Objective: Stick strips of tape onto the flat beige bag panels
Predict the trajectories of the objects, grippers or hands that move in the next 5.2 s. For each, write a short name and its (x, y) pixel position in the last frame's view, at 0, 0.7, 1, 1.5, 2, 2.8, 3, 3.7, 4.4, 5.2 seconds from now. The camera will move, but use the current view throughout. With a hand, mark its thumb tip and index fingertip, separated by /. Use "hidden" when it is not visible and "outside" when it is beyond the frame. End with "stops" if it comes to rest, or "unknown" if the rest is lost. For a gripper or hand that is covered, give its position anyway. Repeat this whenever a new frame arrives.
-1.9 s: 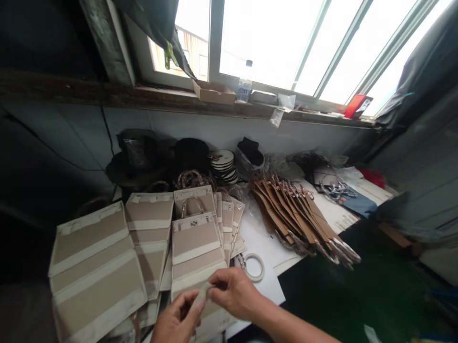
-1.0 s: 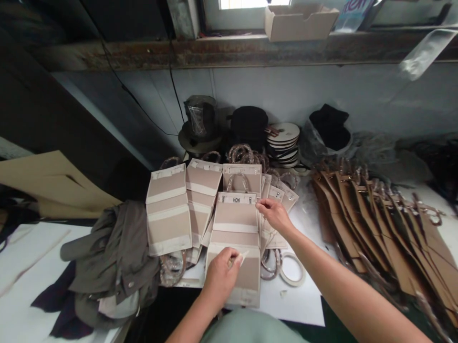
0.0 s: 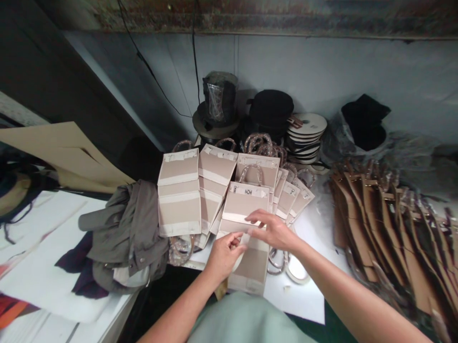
long strip of masking tape: (243, 237) (240, 236) (234, 237) (235, 237) (237, 235) (234, 236) (235, 235) (230, 240) (229, 239) (236, 243)
beige bag panel with handles: (245, 233) (245, 233) (245, 233) (245, 233) (245, 233) (245, 233) (245, 233) (245, 233) (238, 231) (264, 246)
left hand: (244, 247)/(245, 236) (237, 240)/(241, 247) (238, 238)/(239, 243) (233, 243)/(238, 236) (234, 241)/(240, 234) (237, 239)/(239, 238) (233, 238)/(236, 241) (234, 241)/(236, 243) (230, 238)/(232, 242) (240, 243)/(240, 246)
right hand: (252, 225)/(248, 220) (247, 232)/(246, 236) (249, 193)/(249, 197) (246, 191)/(244, 193) (252, 189)/(251, 182) (241, 235)/(239, 237) (242, 232)/(241, 236) (233, 190)/(233, 191) (249, 178)/(247, 179) (298, 229)/(293, 227)

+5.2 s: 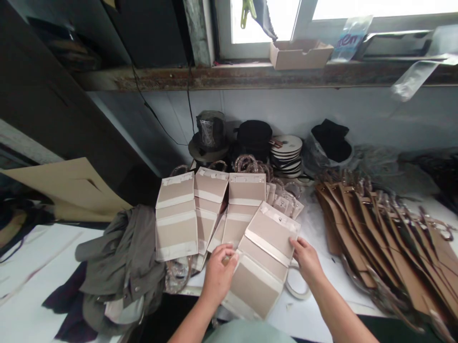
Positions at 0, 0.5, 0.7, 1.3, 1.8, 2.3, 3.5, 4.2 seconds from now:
long strip of masking tape: (232, 255) (228, 253) (243, 262) (244, 235) (242, 214) (241, 229) (243, 227) (239, 237)
beige bag panel with handles: (262, 260) (280, 277) (281, 267) stops
left hand: (235, 255)/(237, 259) (241, 257)/(241, 262) (245, 247)/(240, 258) (247, 239)/(249, 233) (242, 216)/(246, 222) (239, 231)/(242, 229) (241, 227)/(244, 232) (242, 239)/(242, 239)
right hand: (289, 237)/(286, 237) (317, 254)/(324, 252) (277, 248)/(274, 236) (251, 234)/(248, 231) (252, 206)/(251, 210) (258, 176)/(258, 178) (249, 225)/(247, 228) (245, 176)/(246, 178)

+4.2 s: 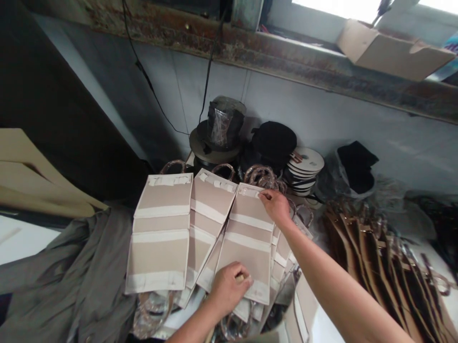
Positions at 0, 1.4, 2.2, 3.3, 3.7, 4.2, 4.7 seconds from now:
long strip of masking tape: (244, 277) (249, 290) (240, 285) (232, 282) (227, 287) (119, 277) (124, 247)
bunch of beige bag panels: (205, 227) (205, 227) (205, 227) (205, 227) (205, 227) (205, 227) (201, 239)
left hand: (248, 282)/(248, 281) (250, 290)/(246, 297) (244, 288)/(245, 292) (235, 275)/(229, 283) (232, 293)/(225, 284) (133, 238)/(132, 236) (139, 218)/(137, 221)
right hand: (261, 195)/(260, 197) (260, 284)/(254, 280) (252, 205)/(250, 208) (236, 281)/(232, 276) (274, 256)/(270, 244) (273, 224)/(275, 222) (271, 211)/(273, 212)

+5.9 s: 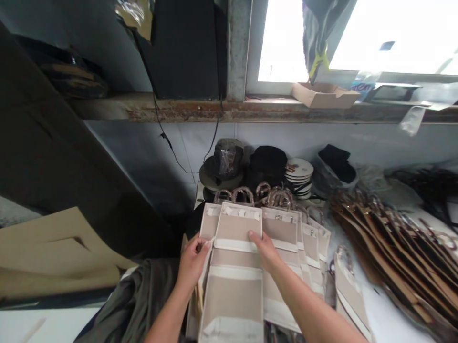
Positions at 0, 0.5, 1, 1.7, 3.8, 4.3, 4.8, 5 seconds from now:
long strip of masking tape: (203, 262) hidden hidden outside hidden (332, 308) (300, 304) (310, 300)
beige bag panel with handles: (351, 300) (351, 300) (351, 300) (338, 298) hidden hidden hidden hidden
bunch of beige bag panels: (233, 276) (232, 263) outside outside outside (457, 253) stops
right hand: (250, 231)/(250, 230) (256, 251)/(245, 240) outside/(417, 326) outside/(407, 333) (421, 237)/(426, 227) (383, 278)/(367, 265) (315, 304)/(310, 306) (321, 297)/(319, 302)

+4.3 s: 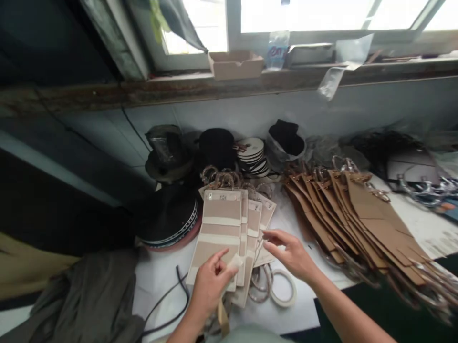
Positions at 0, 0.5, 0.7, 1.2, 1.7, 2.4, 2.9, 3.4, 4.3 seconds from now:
long strip of masking tape: (230, 272) (199, 274) (208, 268) (223, 246) (217, 249) (210, 249) (207, 250) (212, 247) (213, 256)
left hand: (237, 264)/(229, 248) (204, 277)/(207, 271) (207, 270)/(211, 272) (221, 249)/(225, 250) (220, 248)/(219, 249) (210, 251)/(206, 258) (211, 255)/(213, 249) (210, 248)/(215, 251) (211, 258)/(215, 246)
right hand: (272, 240)/(267, 231) (210, 271)/(204, 274) (219, 265)/(214, 269) (237, 202)/(237, 205) (236, 196)/(237, 195) (238, 204)/(241, 190) (215, 247)/(213, 251) (222, 213)/(222, 217) (225, 191)/(228, 189)

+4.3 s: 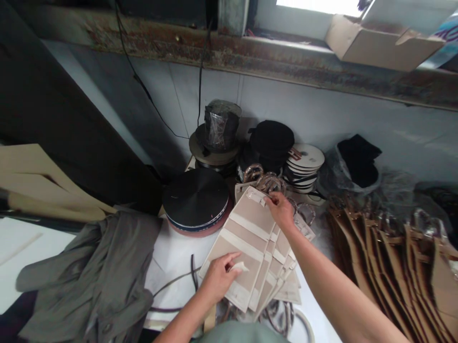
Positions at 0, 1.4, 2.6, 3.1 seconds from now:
long strip of masking tape: (239, 268) (239, 277) (233, 268) (216, 267)
left hand: (237, 271)/(242, 257) (242, 280)/(244, 278) (235, 268)/(237, 269) (222, 264)/(220, 264)
right hand: (267, 199)/(269, 196) (249, 274)/(247, 279) (249, 193)/(251, 192) (275, 221)/(276, 219)

